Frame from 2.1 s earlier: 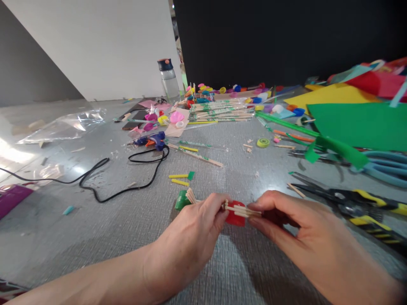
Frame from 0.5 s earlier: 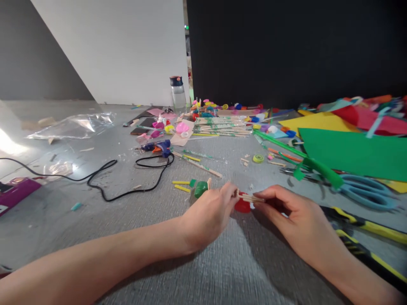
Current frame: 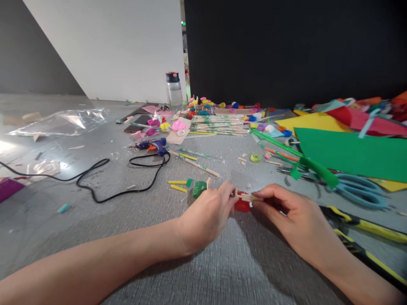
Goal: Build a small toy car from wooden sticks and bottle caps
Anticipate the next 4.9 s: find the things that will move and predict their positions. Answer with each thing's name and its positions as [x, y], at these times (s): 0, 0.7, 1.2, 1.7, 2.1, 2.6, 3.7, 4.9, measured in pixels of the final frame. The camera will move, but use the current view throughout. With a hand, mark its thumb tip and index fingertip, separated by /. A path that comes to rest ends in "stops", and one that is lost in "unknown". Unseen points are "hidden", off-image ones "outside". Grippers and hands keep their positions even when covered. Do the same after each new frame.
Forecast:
toy car of wooden sticks with red and green caps: [237, 201] [233, 199] [239, 200] [239, 200] [240, 200] [239, 200] [239, 200] [225, 197]
left hand: [235, 197]/[237, 206] [230, 207]/[236, 182] [239, 205]/[242, 194] [236, 197]/[239, 199] [235, 198]/[238, 202] [235, 198]/[238, 204] [236, 200]/[239, 200] [204, 202]/[217, 175]
right hand: [252, 201]/[251, 204] [250, 203]/[249, 200] [251, 199]/[250, 198] [250, 195]/[250, 203] [249, 194]/[250, 202] [248, 195]/[250, 203] [253, 189]/[255, 204] [247, 210]/[247, 178]

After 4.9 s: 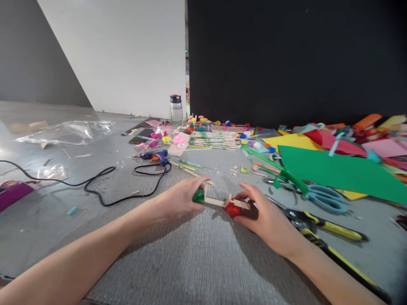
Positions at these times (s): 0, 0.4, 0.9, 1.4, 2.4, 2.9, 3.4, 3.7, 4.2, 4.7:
toy car of wooden sticks with red and green caps: [219, 202] [222, 201] [221, 202] [221, 202] [221, 202] [222, 202] [238, 205] stops
left hand: [201, 206]/[212, 184] [212, 210]/[214, 178] [150, 127]/[141, 118] [193, 193]/[197, 191] [167, 148]/[164, 139] [218, 207]/[219, 176] [239, 210]/[244, 183] [239, 204]/[242, 184] stops
right hand: [237, 213]/[238, 186] [241, 206]/[245, 179] [284, 189]/[282, 177] [272, 193]/[264, 191] [259, 193]/[256, 190] [245, 204]/[244, 192] [242, 209]/[239, 194] [246, 204]/[245, 199] [245, 202]/[245, 204] [245, 201]/[245, 205]

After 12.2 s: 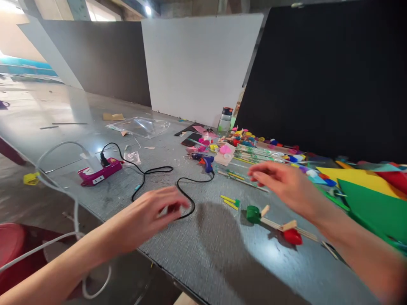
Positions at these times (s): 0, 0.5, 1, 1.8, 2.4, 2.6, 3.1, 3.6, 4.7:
toy car of wooden sticks with red and green caps: [274, 225] [274, 225] [274, 225] [274, 225] [274, 225] [273, 221] [273, 221] [276, 220] [275, 213]
short yellow straw pieces: [228, 202] [228, 202] [232, 194] [238, 176] stops
black and yellow snips: hidden outside outside outside outside outside outside outside [393, 250]
left hand: [189, 205]/[192, 205] [175, 250]/[181, 259] [232, 196]/[228, 192] [241, 176]/[241, 170] [255, 202]/[255, 190] [256, 219]/[262, 199] [260, 220]/[264, 212] [260, 219]/[267, 210] [263, 217]/[267, 194]
right hand: [250, 173]/[248, 174] [363, 226]/[352, 223] [361, 239]/[353, 234] [355, 240]/[343, 233] [327, 242]/[319, 225] [318, 240]/[310, 225] [305, 239]/[304, 214] [307, 234]/[306, 210] [374, 247]/[369, 239]

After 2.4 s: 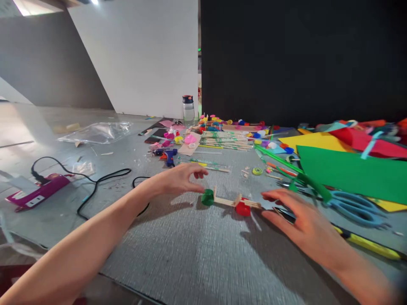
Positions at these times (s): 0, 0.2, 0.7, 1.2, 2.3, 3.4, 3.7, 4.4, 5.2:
black and yellow snips: [340, 233] [340, 233] [340, 233] [340, 233] [325, 203] [317, 203] stops
left hand: [205, 189]/[208, 177] [206, 206]/[214, 184] [212, 206]/[217, 197] [214, 204]/[220, 194] [217, 202]/[220, 178] [203, 168]/[207, 165] [201, 165]/[202, 165] [194, 165]/[198, 165] [194, 164]/[197, 165]
right hand: [263, 211]/[261, 197] [257, 211]/[254, 199] [249, 213]/[250, 190] [251, 208]/[252, 185] [312, 204]/[310, 197] unknown

